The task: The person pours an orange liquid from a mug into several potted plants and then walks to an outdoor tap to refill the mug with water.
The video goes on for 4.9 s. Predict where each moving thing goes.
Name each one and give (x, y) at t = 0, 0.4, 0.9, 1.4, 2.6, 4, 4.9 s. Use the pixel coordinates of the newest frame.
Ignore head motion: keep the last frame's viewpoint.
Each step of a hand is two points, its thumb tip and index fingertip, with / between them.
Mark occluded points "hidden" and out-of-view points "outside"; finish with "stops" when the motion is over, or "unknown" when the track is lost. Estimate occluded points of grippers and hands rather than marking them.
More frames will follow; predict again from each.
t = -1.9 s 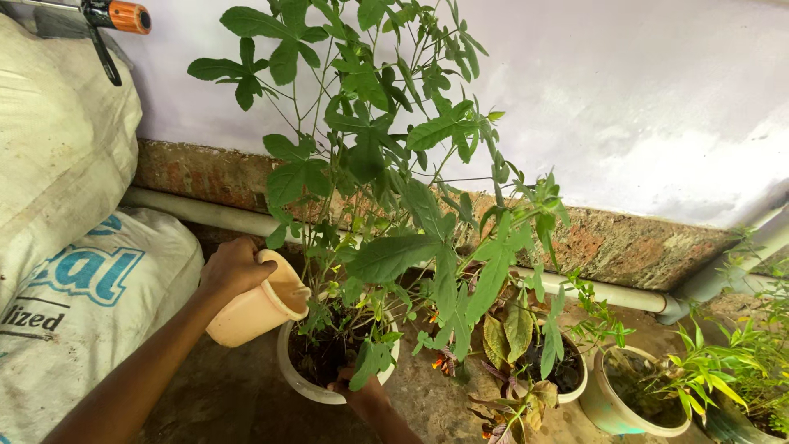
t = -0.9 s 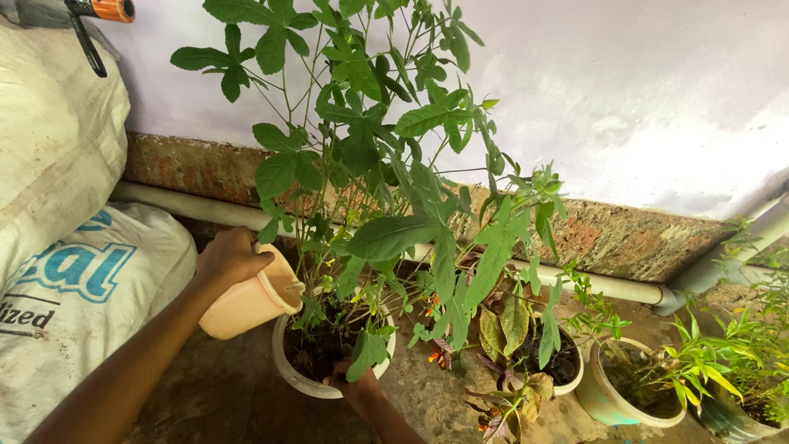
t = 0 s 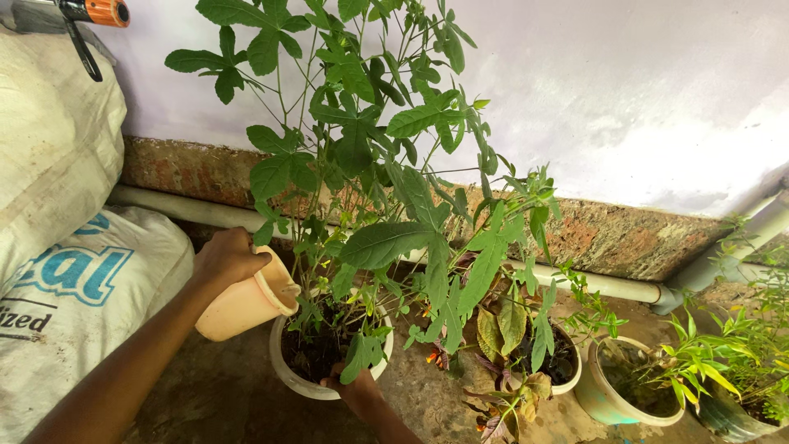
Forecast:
left hand: (265, 260)/(247, 263) (264, 261)/(247, 262) (268, 261)/(248, 260) (275, 263)/(255, 258) (279, 263)/(257, 254) (298, 264)/(275, 253) (307, 262)/(291, 247)
right hand: (322, 384)/(335, 383) (322, 384)/(334, 382) (339, 352)/(345, 353) (367, 333)/(365, 327) (382, 286)/(392, 280) (380, 285)/(384, 276) (381, 286)/(384, 279)

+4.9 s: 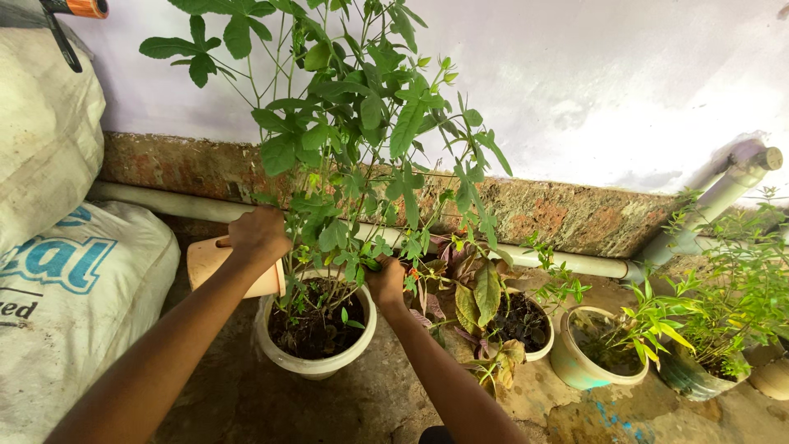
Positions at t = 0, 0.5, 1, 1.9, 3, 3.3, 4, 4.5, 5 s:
peach plastic mug with orange interior: (237, 268) (244, 270) (246, 267) (305, 365) (570, 358) (667, 337) outside hidden hidden
left hand: (290, 243)/(274, 229) (294, 234)/(282, 238) (293, 241)/(284, 238) (289, 331)/(289, 326) (559, 331)/(548, 325) (639, 306)/(627, 301) outside unknown
right hand: (362, 266)/(365, 259) (361, 265)/(365, 259) (361, 266)/(368, 263) (365, 307)/(375, 295) (599, 355)/(609, 355) (706, 344)/(714, 345) outside unknown

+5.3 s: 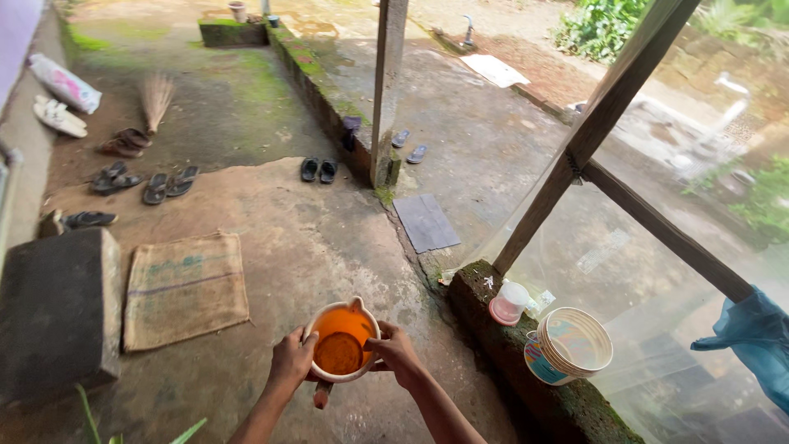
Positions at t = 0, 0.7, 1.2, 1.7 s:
peach plastic mug with orange interior: (341, 342) (402, 206) (413, 157) (445, 128)
left hand: (315, 332)/(310, 334) (383, 199)/(381, 208) (399, 145)/(397, 155) (436, 118)/(432, 126)
right hand: (364, 347)/(363, 331) (419, 205)/(419, 200) (428, 156)/(430, 154) (456, 129)/(458, 127)

